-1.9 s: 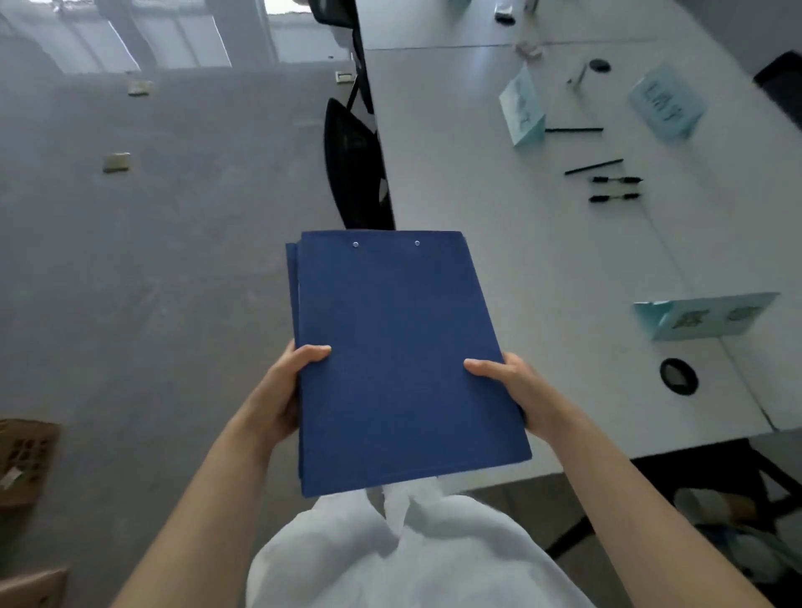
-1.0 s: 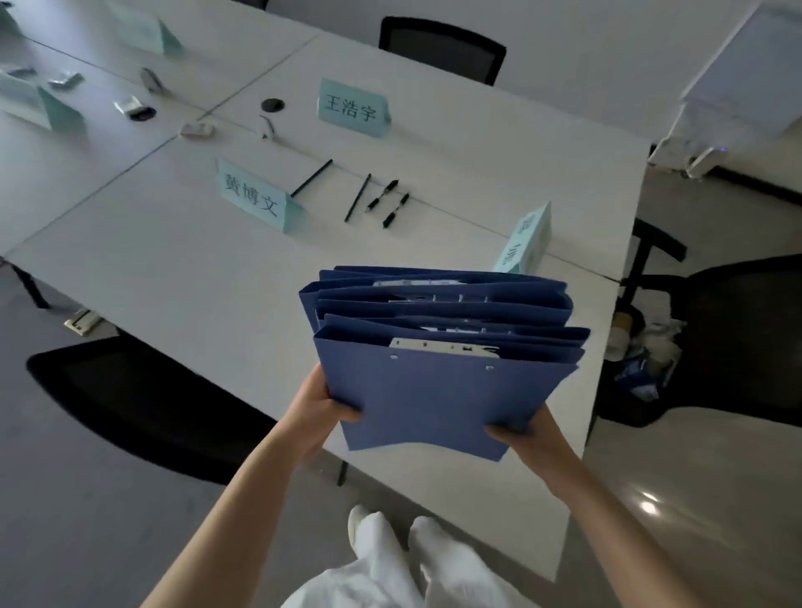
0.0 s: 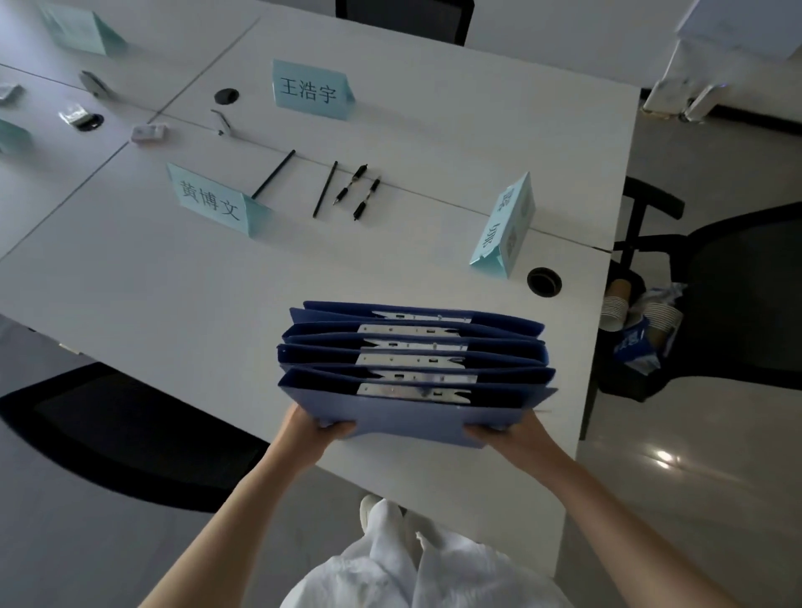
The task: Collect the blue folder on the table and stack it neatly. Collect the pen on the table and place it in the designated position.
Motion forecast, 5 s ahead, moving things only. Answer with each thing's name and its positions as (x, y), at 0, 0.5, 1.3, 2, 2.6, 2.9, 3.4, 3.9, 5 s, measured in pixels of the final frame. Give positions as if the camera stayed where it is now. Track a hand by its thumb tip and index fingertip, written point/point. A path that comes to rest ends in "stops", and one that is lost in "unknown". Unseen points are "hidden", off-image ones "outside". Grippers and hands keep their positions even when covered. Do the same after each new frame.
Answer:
stack of blue folders: (416, 374) (422, 384) (429, 401) (439, 398) stops
black click pen: (351, 184) (351, 184) (351, 184) (351, 184) (351, 184) (351, 184) (356, 172) (277, 150) (47, 278)
black click pen: (366, 199) (366, 199) (366, 199) (366, 199) (366, 199) (366, 199) (366, 198) (339, 176) (190, 297)
dark pencil: (273, 174) (273, 174) (273, 174) (273, 174) (273, 174) (273, 174) (273, 174) (281, 158) (64, 262)
dark pencil: (325, 189) (325, 189) (325, 189) (325, 189) (325, 189) (325, 189) (325, 189) (325, 189) (193, 307)
left hand: (357, 426)/(344, 383) (359, 409)/(360, 367) (377, 408)/(370, 389) (339, 372)/(341, 368) (253, 274)/(259, 278) (296, 205)/(303, 206) (353, 182)/(350, 177) (275, 164)/(271, 162) (67, 258)/(54, 273)
right hand: (466, 429)/(471, 400) (467, 426)/(469, 397) (472, 428)/(477, 420) (476, 341)/(488, 329) (339, 273)/(344, 268) (353, 205)/(347, 207) (365, 191)/(378, 197) (330, 171)/(336, 182) (191, 301)/(185, 303)

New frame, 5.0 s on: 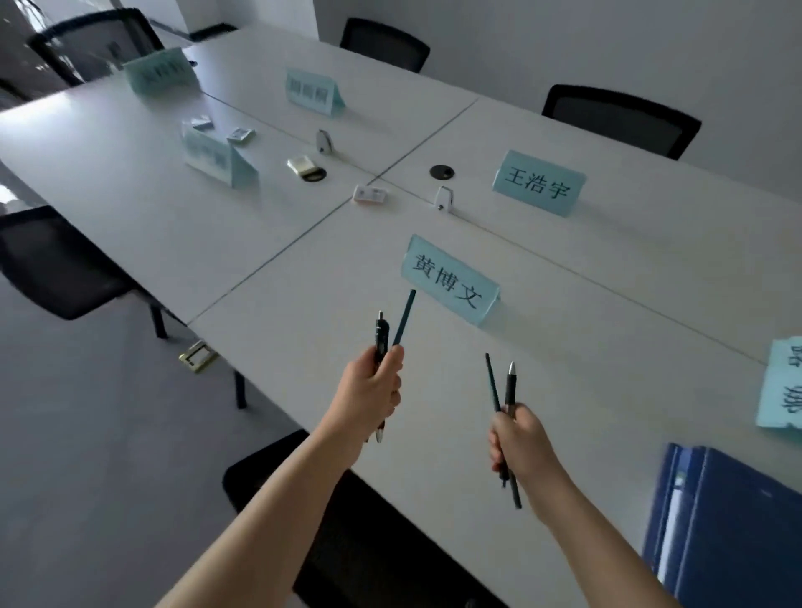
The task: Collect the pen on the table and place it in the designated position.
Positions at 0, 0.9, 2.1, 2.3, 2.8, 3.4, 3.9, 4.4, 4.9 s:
black click pen: (381, 370) (73, 385) (205, 163) (263, 150) (309, 165) (269, 116) (191, 107) (205, 117) (180, 106)
black click pen: (509, 420) (213, 387) (273, 195) (324, 170) (363, 187) (298, 130) (248, 117) (248, 126) (250, 113)
dark pencil: (392, 351) (88, 374) (209, 170) (268, 153) (303, 166) (268, 122) (195, 112) (210, 121) (186, 109)
dark pencil: (503, 430) (237, 370) (288, 206) (334, 176) (365, 194) (304, 139) (254, 123) (253, 134) (255, 120)
yellow tissue pack: (302, 165) (302, 165) (302, 165) (302, 165) (307, 169) (269, 115) (193, 111) (206, 122) (184, 111)
pink tissue pack: (370, 196) (370, 196) (370, 196) (370, 196) (369, 193) (295, 140) (242, 129) (245, 136) (247, 125)
left hand: (399, 349)/(394, 368) (89, 367)/(98, 371) (208, 170)/(209, 172) (257, 153)/(259, 159) (294, 159)/(322, 156) (264, 124)/(264, 108) (190, 118)/(182, 111) (205, 128)/(199, 117) (186, 118)/(173, 112)
right hand: (499, 420)/(499, 424) (207, 358)/(194, 369) (265, 191)/(265, 191) (317, 176)/(317, 182) (358, 190)/(367, 183) (284, 143)/(295, 131) (230, 118)/(250, 129) (239, 128)/(262, 132) (236, 120)/(261, 122)

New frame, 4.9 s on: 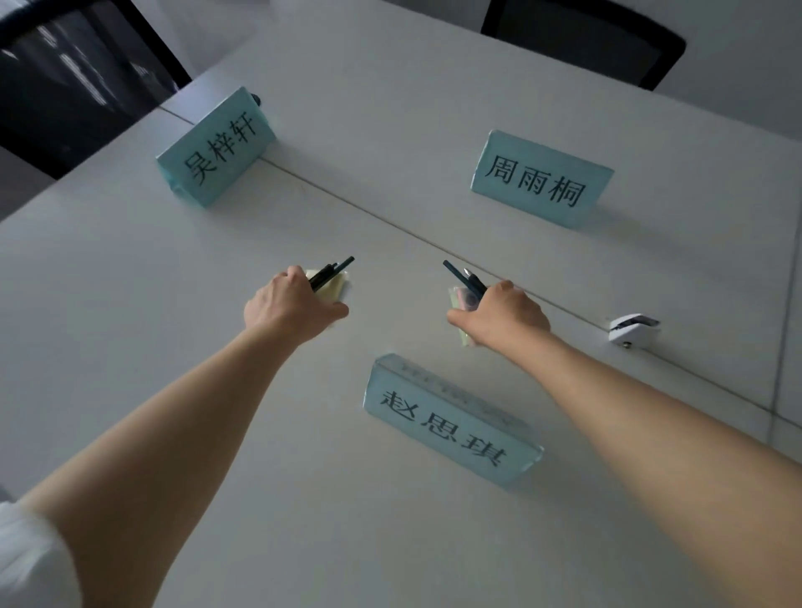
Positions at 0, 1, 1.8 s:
black click pen: (318, 278) outside hidden
black click pen: (477, 287) outside hidden
dark pencil: (326, 277) outside hidden
dark pencil: (467, 282) outside hidden
yellow tissue pack: (326, 286) outside hidden
pink tissue pack: (467, 307) outside hidden
blue tissue pack: (338, 292) outside hidden
pale green tissue pack: (460, 318) outside hidden
left hand: (338, 308)/(303, 290) outside unknown
right hand: (455, 310)/(497, 302) outside unknown

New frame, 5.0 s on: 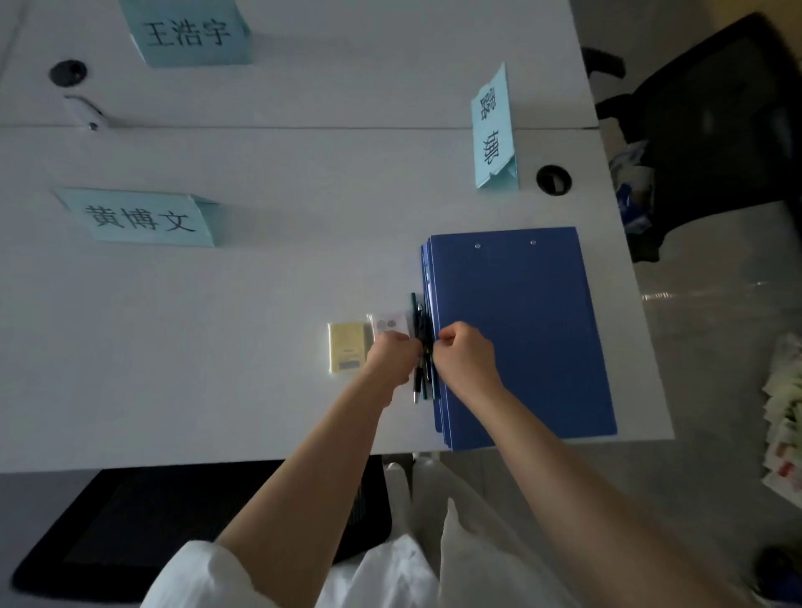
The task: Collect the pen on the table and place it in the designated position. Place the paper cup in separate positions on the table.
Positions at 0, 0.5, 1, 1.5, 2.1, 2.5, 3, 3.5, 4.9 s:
black click pen: (419, 361) (453, 359) stops
stack of paper cups: hidden (588, 181) (588, 181) (588, 181) (588, 181) (589, 179) (587, 175) (639, 135) (726, 180)
left hand: (414, 350)/(422, 351) (477, 357)/(492, 353) (651, 398)/(672, 389) (653, 290)/(663, 281) (618, 195)/(611, 195) (600, 192)/(567, 210) (611, 172)/(576, 186) (674, 112)/(625, 116) (764, 170)/(716, 137)
right hand: (445, 340)/(439, 333) (566, 358)/(557, 360) (710, 365)/(713, 371) (708, 262)/(691, 265) (625, 152)/(630, 157) (594, 157)/(591, 158) (595, 150)/(579, 145) (645, 115)/(636, 137) (752, 132)/(734, 139)

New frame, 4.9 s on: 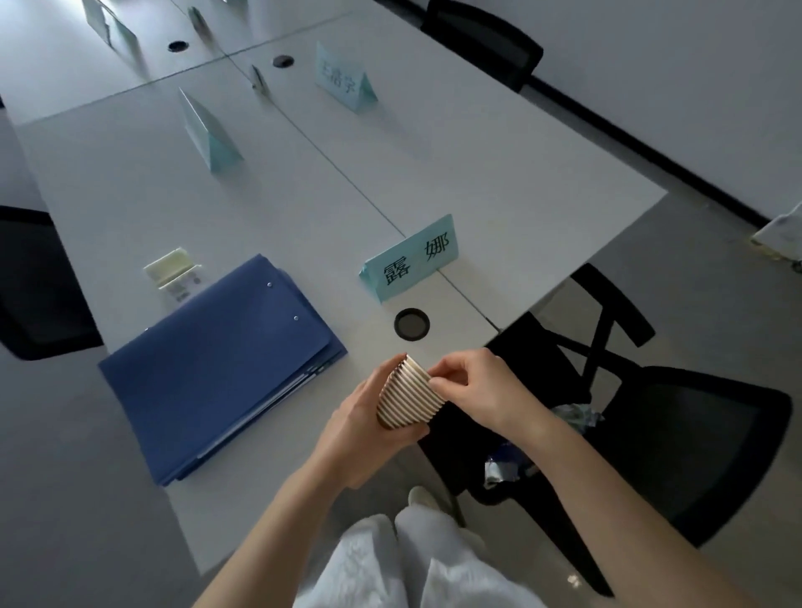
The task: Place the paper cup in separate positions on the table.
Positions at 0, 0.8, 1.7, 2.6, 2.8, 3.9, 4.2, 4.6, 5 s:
stack of paper cups: (399, 404) (363, 394) (212, 526) outside outside outside outside outside outside
brown paper cup: hidden (463, 296) (376, 364) hidden hidden hidden hidden hidden hidden
brown paper cup: hidden hidden hidden outside outside (46, 215) (94, 194) (101, 199) (101, 199)
left hand: (427, 430)/(409, 355) (396, 388)/(354, 335) (247, 538)/(187, 480) outside outside outside outside outside outside
right hand: (431, 379)/(424, 375) (476, 319)/(470, 316) (204, 505)/(192, 497) outside outside outside (42, 184)/(56, 186) outside/(16, 148) outside

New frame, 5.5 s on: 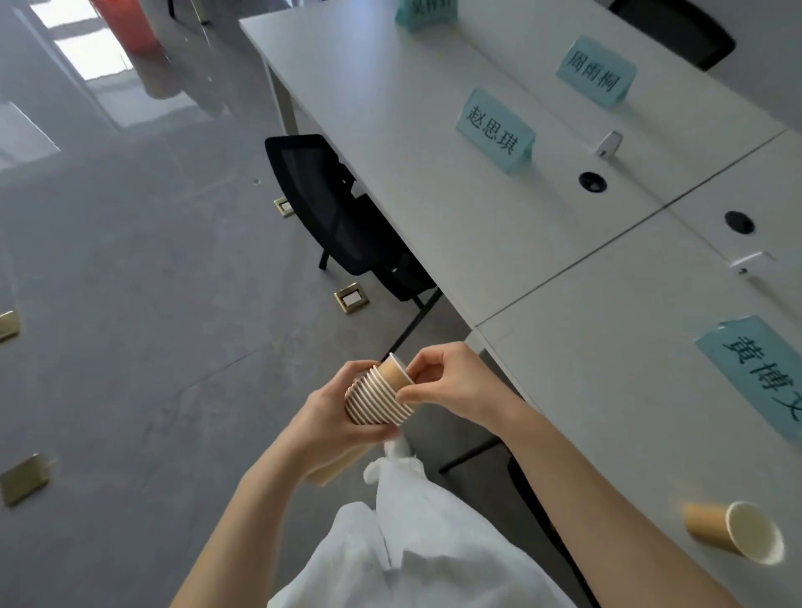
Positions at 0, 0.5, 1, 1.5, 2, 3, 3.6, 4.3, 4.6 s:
stack of paper cups: (366, 406) (307, 210) (288, 159) (201, 119) (124, 78) outside outside outside outside
brown paper cup: (395, 375) (413, 188) (424, 173) (419, 172) (419, 172) hidden hidden hidden hidden
brown paper cup: hidden hidden hidden hidden (137, 63) outside outside outside outside
left hand: (397, 436)/(383, 369) (333, 216)/(312, 176) (311, 164)/(293, 131) (219, 126)/(211, 95) (142, 86)/(137, 52) outside outside outside outside
right hand: (397, 398)/(402, 384) (423, 183)/(423, 179) (421, 175)/(424, 177) (210, 83)/(210, 88) (136, 67)/(140, 71) outside outside outside outside

